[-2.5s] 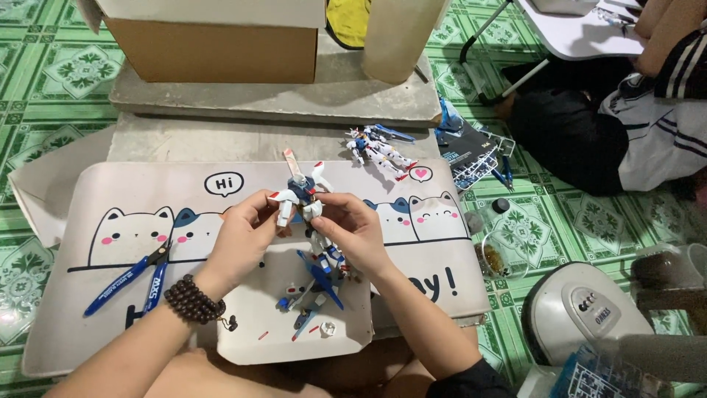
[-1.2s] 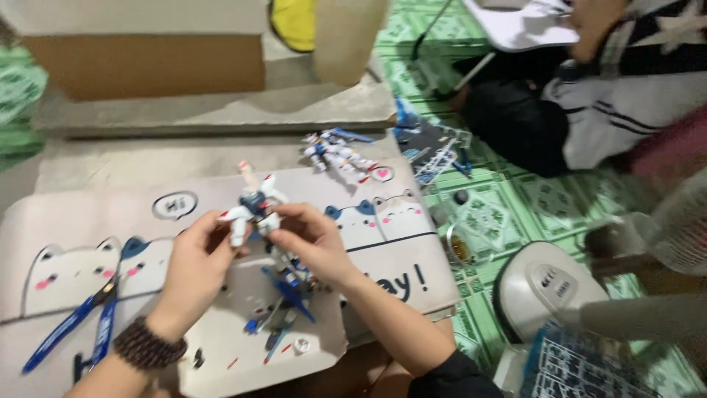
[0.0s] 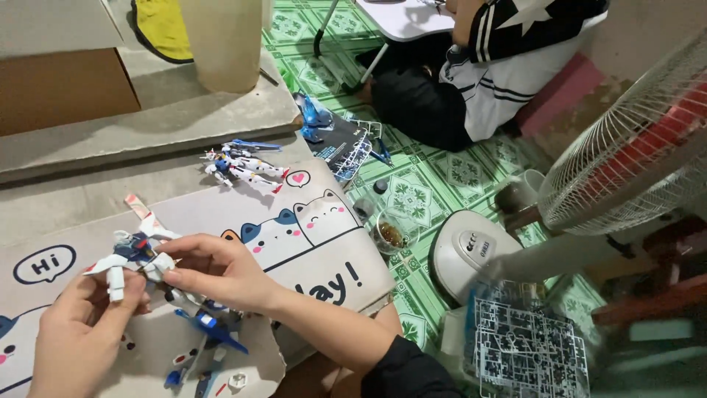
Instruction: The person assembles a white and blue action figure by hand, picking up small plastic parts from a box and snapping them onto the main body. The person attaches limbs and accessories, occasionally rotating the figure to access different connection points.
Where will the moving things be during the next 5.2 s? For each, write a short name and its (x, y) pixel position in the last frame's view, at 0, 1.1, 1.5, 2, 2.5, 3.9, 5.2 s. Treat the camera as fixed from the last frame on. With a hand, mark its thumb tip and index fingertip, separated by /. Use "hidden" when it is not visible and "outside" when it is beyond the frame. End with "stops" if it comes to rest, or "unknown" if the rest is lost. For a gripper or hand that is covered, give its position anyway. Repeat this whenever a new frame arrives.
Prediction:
white and blue partly assembled robot figure: (152, 269) (189, 221) (185, 230) (180, 233) (181, 243) (186, 251) (166, 248)
tiny gold plastic part: hidden (168, 286) (177, 291) (182, 296) (191, 296) (196, 297) (157, 301)
left hand: (133, 286)/(137, 282) (157, 301)/(158, 301) (165, 305)/(165, 303) (173, 311)/(173, 306) (180, 309)/(182, 304) (182, 310)/(185, 304) (146, 314)/(146, 312)
right hand: (175, 282)/(161, 252) (198, 241)/(198, 212) (195, 245)/(191, 218) (190, 252)/(188, 223) (192, 262)/(193, 234) (196, 269)/(198, 232) (178, 265)/(168, 235)

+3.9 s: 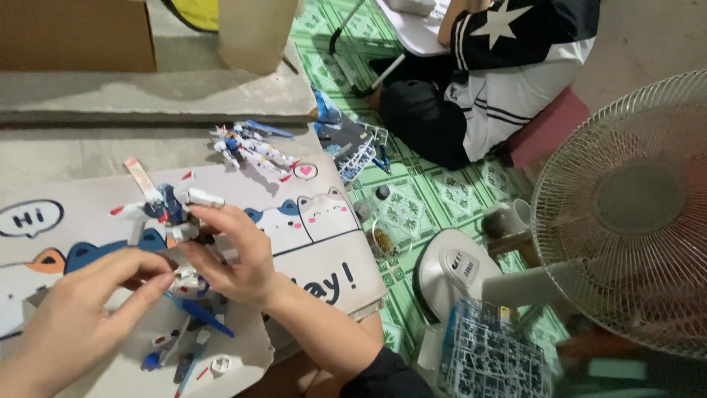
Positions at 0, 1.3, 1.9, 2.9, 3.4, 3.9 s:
white and blue partly assembled robot figure: (179, 226) (157, 220) (160, 210) (155, 212) (156, 220) (146, 226)
tiny gold plastic part: (176, 275) (138, 275) (103, 262) (110, 243) (94, 257) (110, 265)
left hand: (158, 287)/(162, 282) (125, 287)/(124, 285) (86, 269)/(82, 263) (94, 257)/(89, 251) (77, 273)/(78, 267) (99, 281)/(103, 273)
right hand: (186, 246)/(196, 208) (167, 239)/(162, 207) (174, 232)/(176, 206) (172, 236)/(176, 208) (166, 245)/(170, 213) (159, 248)/(162, 208)

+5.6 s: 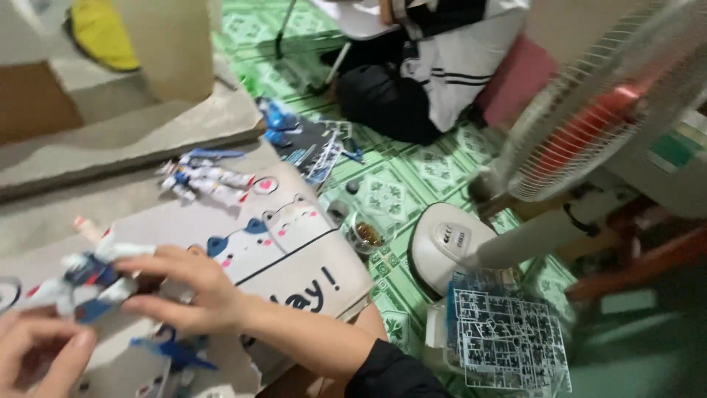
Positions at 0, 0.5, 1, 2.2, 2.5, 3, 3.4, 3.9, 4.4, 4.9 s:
white and blue partly assembled robot figure: (108, 286) (125, 289) (124, 290) (108, 309) (109, 305) (114, 302) (115, 298) (112, 296) (116, 293) (117, 295)
tiny gold plastic part: hidden (125, 341) (116, 336) (112, 339) (119, 337) (105, 344) (84, 342) (91, 340) (103, 341) (109, 326)
left hand: (85, 346)/(79, 342) (115, 360)/(121, 358) (105, 354)/(111, 344) (110, 341)/(119, 340) (116, 342)/(122, 343) (91, 348)/(111, 348) (63, 344)/(86, 342) (83, 352)/(96, 348) (95, 348)/(110, 346) (103, 337)/(108, 335)
right hand: (133, 309)/(119, 269) (134, 315)/(120, 259) (137, 313)/(124, 262) (122, 324)/(118, 285) (123, 322)/(112, 282) (128, 314)/(117, 274) (129, 317)/(123, 269) (132, 310)/(126, 262) (129, 309)/(121, 262) (125, 312)/(120, 261)

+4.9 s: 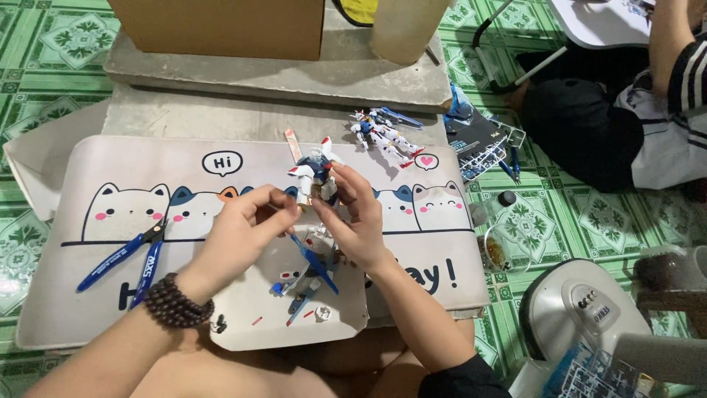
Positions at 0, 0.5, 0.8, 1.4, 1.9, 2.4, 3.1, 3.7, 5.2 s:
white and blue partly assembled robot figure: (317, 188) (307, 196) (323, 185) (326, 175) stops
left hand: (296, 213)/(298, 213) (287, 204)/(296, 204) (295, 219)/(297, 220) (290, 246)/(299, 239) (297, 261)/(303, 257) (314, 273)/(316, 268) (308, 261)/(314, 257) (297, 273)/(299, 263) (316, 290)/(321, 265)
right hand: (314, 203)/(334, 163) (307, 212)/(323, 172) (313, 202)/(334, 162) (323, 191)/(342, 155) (324, 189)/(343, 153) (319, 186)/(339, 150) (320, 187)/(338, 154) (326, 192)/(342, 157) (325, 192)/(341, 156)

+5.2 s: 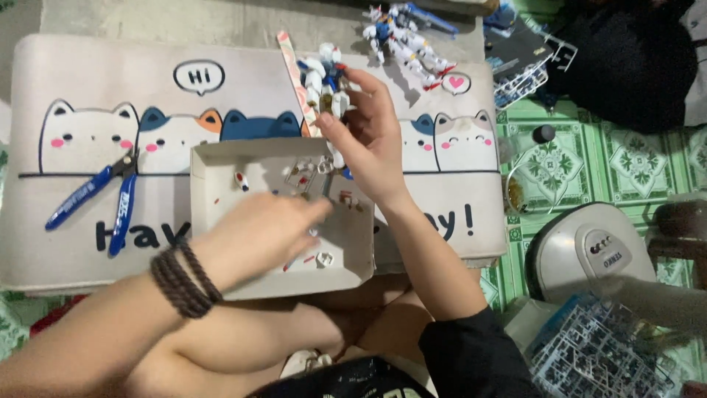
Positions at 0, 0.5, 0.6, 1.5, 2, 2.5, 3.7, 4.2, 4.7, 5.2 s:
left hand: (311, 239)/(317, 211) (327, 222)/(321, 221) (323, 223)/(317, 222) (319, 214)/(318, 210) (327, 220)/(323, 218) (276, 189)/(271, 191) (284, 228)/(290, 203) (260, 205)/(254, 202) (254, 202)/(256, 199) (303, 219)/(293, 201)

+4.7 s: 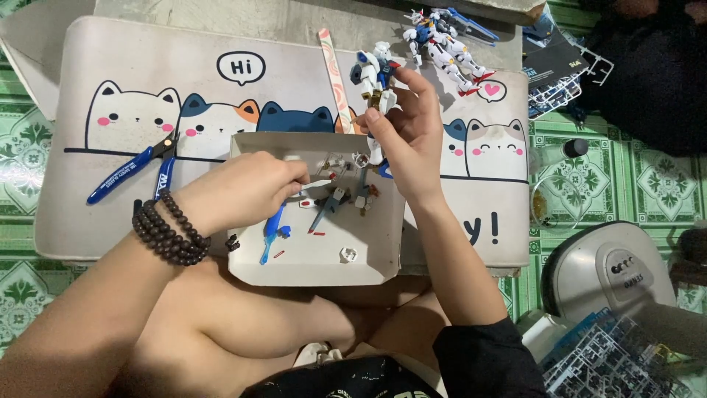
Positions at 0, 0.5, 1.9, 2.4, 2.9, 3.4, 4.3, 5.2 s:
white and blue partly assembled robot figure: (377, 93) (381, 93) (349, 102) (350, 96) (349, 103) (349, 104) (406, 88) (398, 89)
long grey-blue model rifle: (325, 210) hidden (330, 143) (324, 136) (313, 126) (326, 127) (314, 197) hidden
left hand: (293, 187)/(294, 185) (336, 209)/(328, 191) (324, 111)/(336, 140) (318, 105)/(334, 139) (308, 98)/(330, 129) (321, 103)/(335, 137) (301, 190)/(300, 192) (301, 200)/(313, 187)
right hand: (372, 118)/(396, 71) (373, 116)/(402, 73) (345, 140)/(366, 82) (353, 133)/(374, 76) (348, 133)/(374, 79) (345, 135)/(367, 88) (394, 111)/(421, 82) (404, 113)/(414, 81)

